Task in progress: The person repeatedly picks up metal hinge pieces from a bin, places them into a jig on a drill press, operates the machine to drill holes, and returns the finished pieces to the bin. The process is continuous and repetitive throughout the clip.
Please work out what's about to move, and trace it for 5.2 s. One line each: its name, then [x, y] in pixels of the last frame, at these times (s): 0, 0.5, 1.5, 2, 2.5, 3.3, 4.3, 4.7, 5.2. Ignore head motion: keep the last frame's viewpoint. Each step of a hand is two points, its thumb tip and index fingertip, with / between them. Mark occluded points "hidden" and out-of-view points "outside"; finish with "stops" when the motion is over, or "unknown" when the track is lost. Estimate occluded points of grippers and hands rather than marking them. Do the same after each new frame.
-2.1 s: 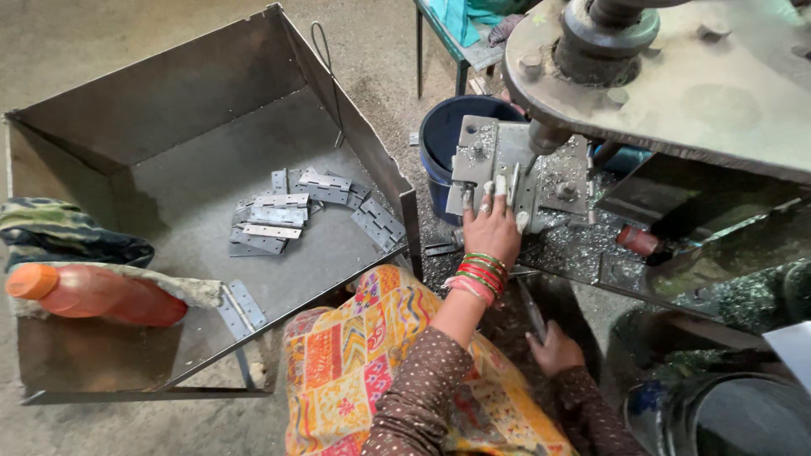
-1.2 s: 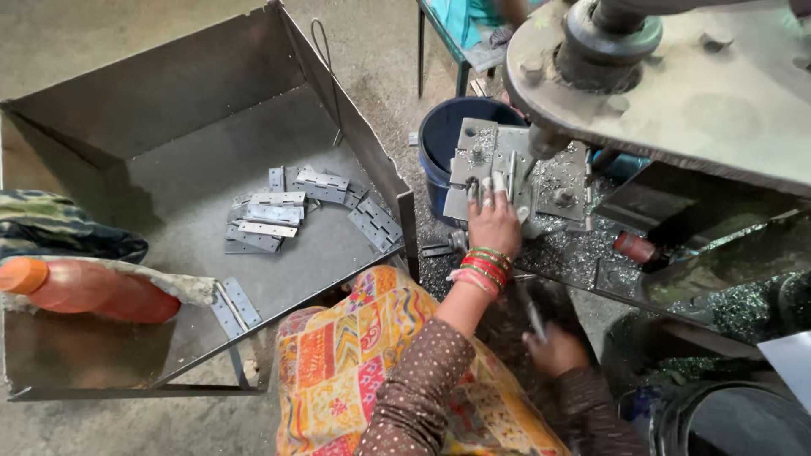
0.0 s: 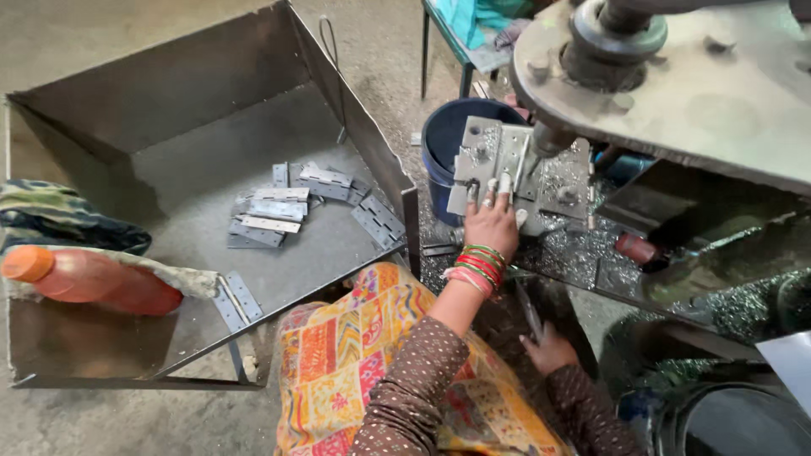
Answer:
steel butt hinge: [520, 162] [518, 149] [521, 149] [521, 149] [521, 149] [521, 149] [521, 142] [522, 140] hidden
steel butt hinge: [379, 222] [379, 222] [379, 222] [379, 218] [362, 189] [513, 213] [510, 197] [512, 194] [511, 183]
metal drill press lever handle: [531, 315] [539, 317] [577, 313] [588, 319] [557, 308] [545, 303] [544, 306] [535, 311] [534, 315]
left hand: [511, 215]/[508, 206] [512, 206]/[511, 199] [379, 211]/[358, 193] [380, 220]/[374, 196] [358, 233]/[357, 212] [503, 257]/[515, 232] [507, 230]/[502, 218] [507, 229]/[503, 214] [509, 218]/[503, 204]
right hand: [519, 332]/[544, 322] [523, 336]/[542, 334] [566, 332]/[584, 334] [576, 339]/[592, 336] [546, 328]/[567, 326] [531, 319]/[560, 319] [535, 330]/[558, 324] [521, 329]/[548, 326] [522, 334]/[548, 332]

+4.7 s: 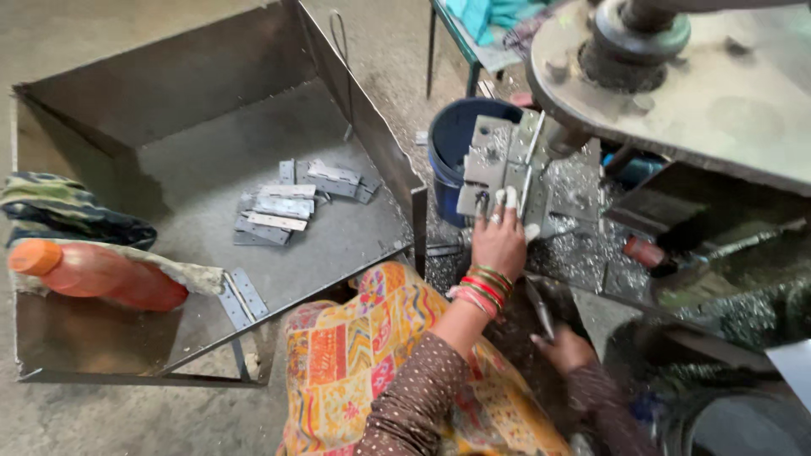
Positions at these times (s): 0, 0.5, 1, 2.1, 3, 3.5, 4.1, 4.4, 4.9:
steel butt hinge: [525, 193] [523, 181] [525, 180] [526, 161] [505, 193] [526, 196] stops
left hand: [517, 228]/[513, 213] [519, 217]/[513, 202] [517, 221]/[515, 211] [517, 207]/[517, 201] [512, 223]/[498, 199] [520, 225]/[516, 213] [519, 221]/[514, 208] stops

